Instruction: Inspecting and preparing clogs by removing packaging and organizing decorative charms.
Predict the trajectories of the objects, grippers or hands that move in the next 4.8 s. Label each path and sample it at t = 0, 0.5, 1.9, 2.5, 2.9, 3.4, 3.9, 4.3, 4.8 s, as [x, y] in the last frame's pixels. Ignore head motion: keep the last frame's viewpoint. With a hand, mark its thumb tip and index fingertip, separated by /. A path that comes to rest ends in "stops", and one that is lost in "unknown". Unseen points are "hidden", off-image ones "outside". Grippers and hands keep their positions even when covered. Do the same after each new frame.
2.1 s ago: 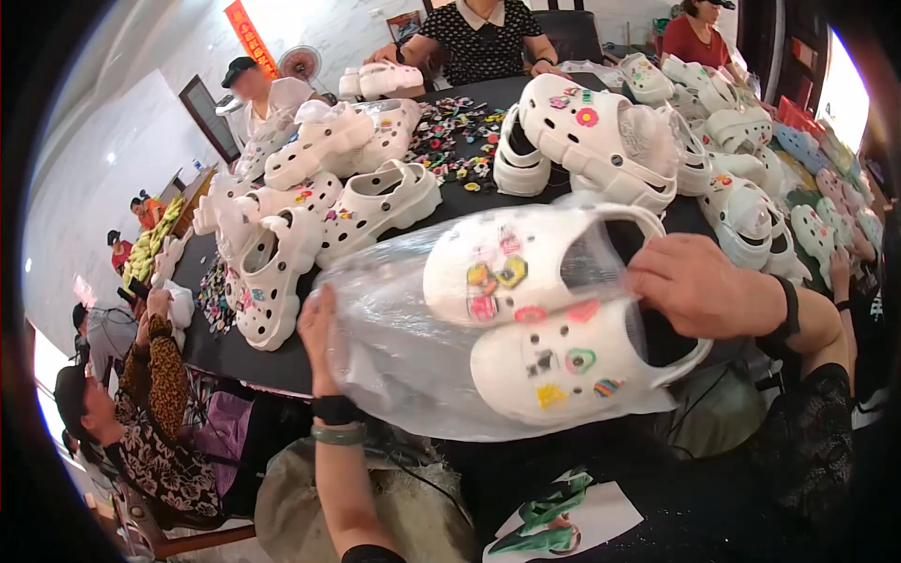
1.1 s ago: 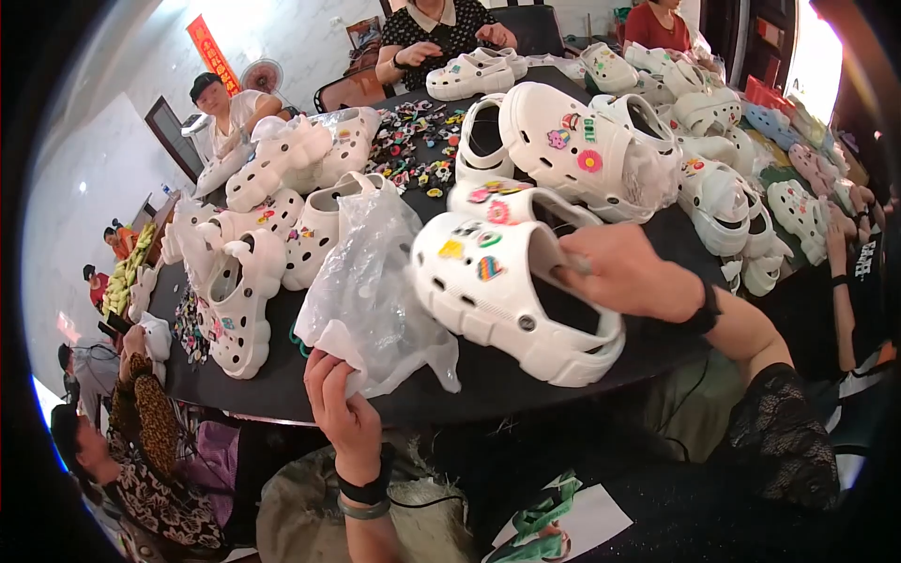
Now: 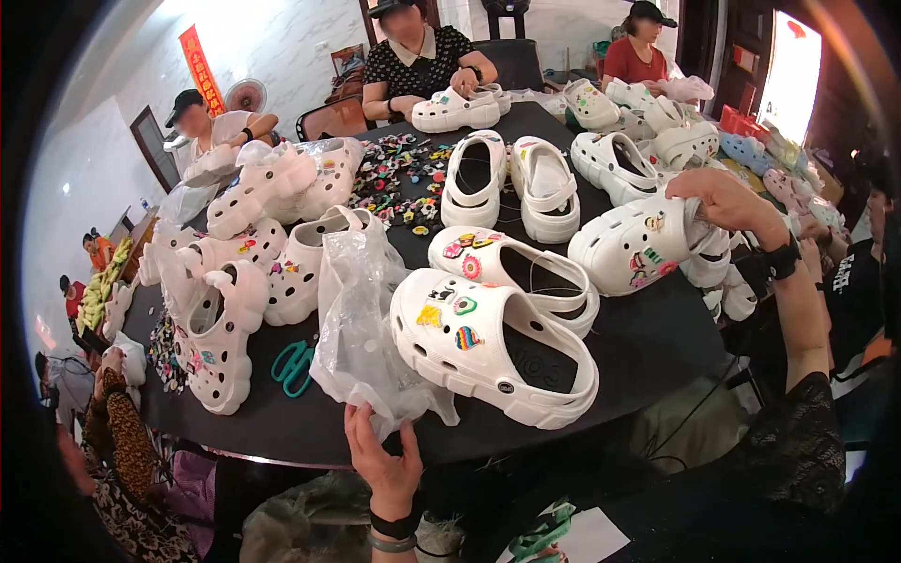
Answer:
white clog with avocado and rainbow charms: [490, 346] [490, 346] [490, 346] [502, 334] [478, 346] [435, 335] stops
white clog with pink flower charms: [512, 273] [512, 273] [512, 273] [486, 243] [472, 249] [455, 258] stops
clear plastic bag: [369, 331] [362, 330] [363, 334] [305, 395] [310, 413] [331, 448] [351, 481] [373, 502] [445, 503]
white clog with green lettering charm: [641, 242] [688, 287] [596, 162] stops
left hand: [405, 425]/[365, 404] [396, 429]/[362, 408] [402, 420]/[371, 403] [243, 472]/[237, 451] [282, 499]/[271, 484] [345, 555]/[322, 529] outside outside/[328, 538] outside/[337, 562]
right hand: [707, 205]/[676, 195] [731, 214]/[698, 217] [577, 295]/[565, 254] [534, 298]/[527, 267] [514, 306]/[505, 277] [486, 277]/[477, 240] [531, 424]/[514, 377] [492, 520]/[442, 545] [532, 485]/[495, 489]

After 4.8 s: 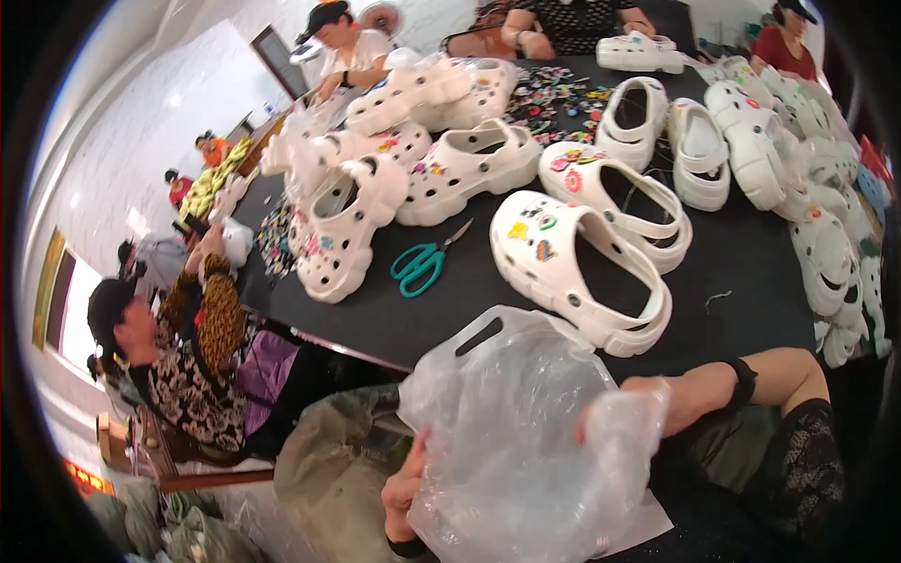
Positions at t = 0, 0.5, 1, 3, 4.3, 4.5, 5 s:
white clog with avocado and rainbow charms: [577, 272] [577, 272] [577, 272] [577, 272] [577, 272] [577, 272] [567, 256]
clear plastic bag: [521, 443] [460, 445] [460, 441] [574, 365] [600, 382] [659, 288] [643, 282]
left hand: [424, 502]/[384, 475] [407, 485]/[364, 467] [392, 484]/[355, 463] [471, 449]/[448, 377] [627, 408]/[624, 357] [653, 381]/[638, 332] [649, 346]/[653, 317]
right hand: [615, 450]/[581, 442] [620, 459]/[643, 422] [550, 470]/[508, 444] [594, 382]/[603, 324] [645, 402]/[624, 339] [683, 334]/[678, 271] [627, 300]/[630, 282]

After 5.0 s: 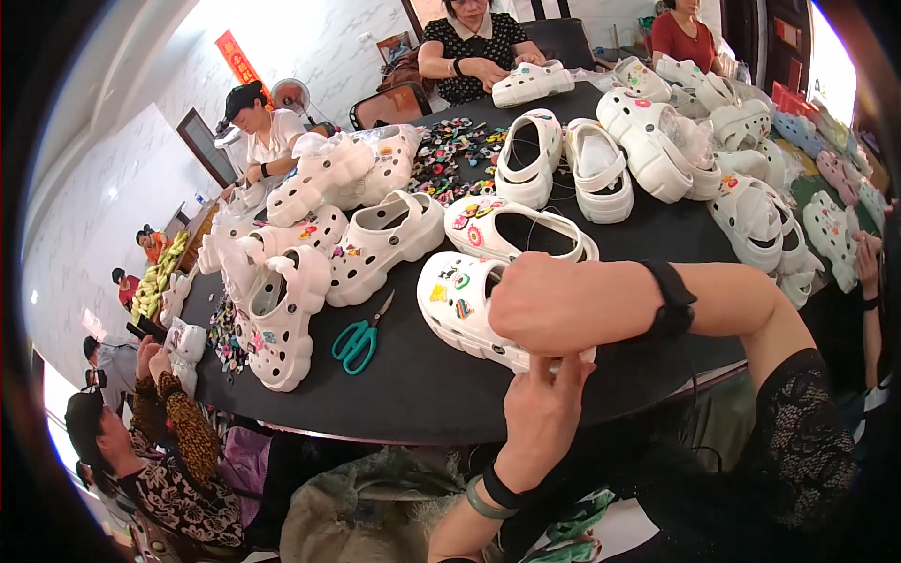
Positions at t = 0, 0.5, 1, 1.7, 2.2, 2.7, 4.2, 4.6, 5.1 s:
white clog with avocado and rainbow charms: [472, 310] [474, 315] [486, 318] [509, 291] [513, 292] [521, 295] [502, 298] [496, 299] [513, 290]
white clog with pink flower charms: [521, 231] [521, 231] [521, 231] [572, 263] [572, 261] [591, 254] [569, 282] [559, 265] [579, 263]
clear plastic bag: [547, 316] [537, 313] [523, 304] [511, 290] [511, 290] [511, 290] [511, 290] [511, 290] [539, 275]
left hand: [583, 365]/[577, 338] [582, 366]/[570, 341] [585, 372]/[568, 341] [547, 374]/[521, 338] [553, 376]/[480, 320] [542, 377]/[471, 322] [593, 398]/[569, 355] [517, 347]/[486, 320] [516, 355]/[496, 327]
right hand: [545, 332]/[543, 315] [566, 321]/[550, 294] [527, 291]/[519, 272] [606, 334]/[596, 306] [600, 335]/[598, 305] [582, 333]/[593, 305] [544, 272]/[576, 248] [543, 299]/[555, 259] [565, 293]/[549, 272]

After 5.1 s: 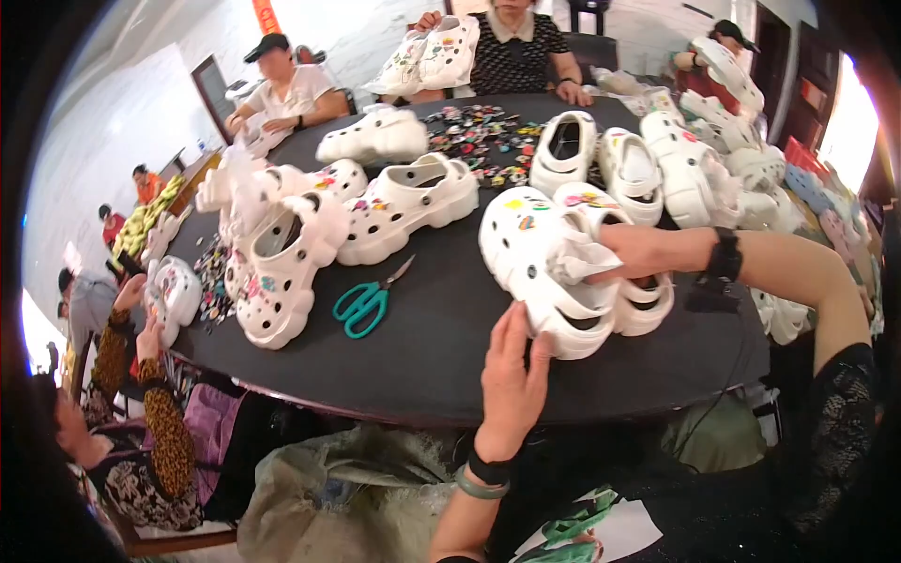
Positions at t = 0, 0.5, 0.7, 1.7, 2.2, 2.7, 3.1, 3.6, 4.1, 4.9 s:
white clog with avocado and rainbow charms: [546, 270] [729, 248] [789, 202] hidden hidden hidden hidden hidden hidden hidden
white clog with pink flower charms: [617, 253] [756, 284] [792, 294] hidden hidden hidden hidden hidden hidden hidden
clear plastic bag: [577, 259] [786, 198] [835, 185] hidden hidden hidden hidden hidden hidden hidden
white clog with LOVE and flip-flop charms: hidden hidden hidden hidden hidden hidden hidden hidden [250, 222] [403, 352]
left hand: [540, 337]/[522, 307] [504, 336]/[502, 315] [507, 341]/[507, 321] [554, 354]/[540, 329] [436, 381]/[438, 369] [279, 480]/[326, 480] [265, 259]/[254, 244] [263, 262]/[241, 236] [261, 263]/[262, 246] [350, 310]/[361, 276]
right hand: [591, 283]/[575, 262] [769, 233]/[754, 220] [821, 218]/[809, 194] unknown

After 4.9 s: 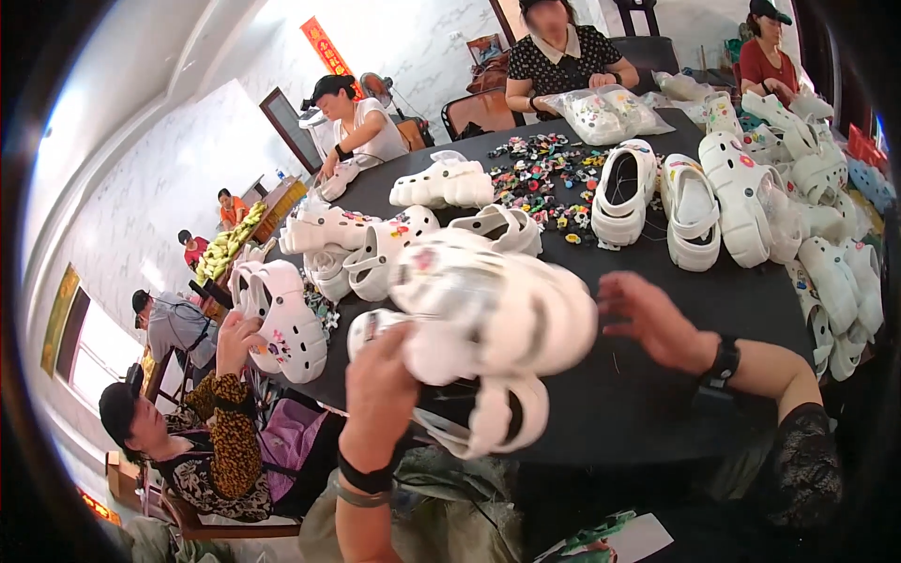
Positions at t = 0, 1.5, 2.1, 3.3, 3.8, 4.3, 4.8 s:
white clog with LOVE and flip-flop charms: [465, 394] [584, 372] [588, 373] [575, 373] [625, 374] [626, 373] [628, 386]
white clog with dark and pink charms: [493, 303] [665, 356] [658, 361] [653, 361] [679, 321] [663, 311] [651, 309]
left hand: [417, 362]/[427, 334] [607, 452]/[568, 396] [606, 435]/[558, 372] [534, 404]/[513, 371] [619, 424]/[580, 381] [586, 382]/[549, 344] [547, 389]/[535, 361]
right hand: [623, 288]/[605, 291] [793, 349]/[767, 275] [685, 361]/[669, 349] [707, 389]/[703, 369] [734, 386]/[726, 369] [696, 379]/[697, 333] [681, 371]/[655, 338]

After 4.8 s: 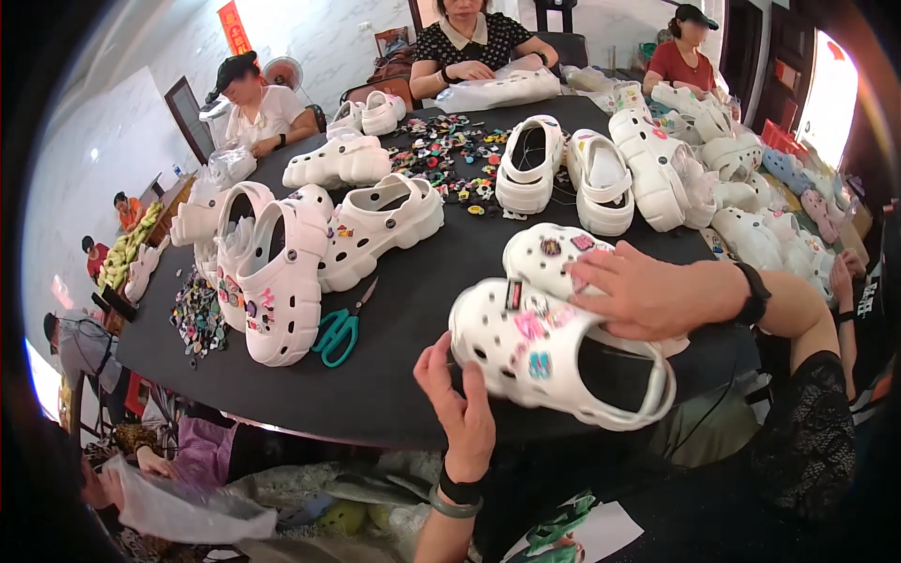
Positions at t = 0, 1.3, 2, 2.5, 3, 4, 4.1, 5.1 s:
white clog with LOVE and flip-flop charms: [558, 352] [583, 389] [584, 386] [585, 387] [576, 389] [583, 398] stops
white clog with dark and pink charms: [570, 270] [561, 293] [563, 292] [562, 295] [553, 292] [578, 299] stops
left hand: [467, 366]/[449, 336] [481, 368]/[487, 341] [491, 364]/[493, 338] [491, 365]/[493, 340] [475, 368]/[479, 345] [488, 375]/[485, 346] stops
right hand: [612, 330]/[579, 298] [595, 320]/[568, 285] [598, 306]/[581, 279] [600, 310]/[590, 280] [585, 312]/[573, 287] [577, 396]/[561, 354] [579, 398]/[562, 355] [587, 277]/[575, 248]

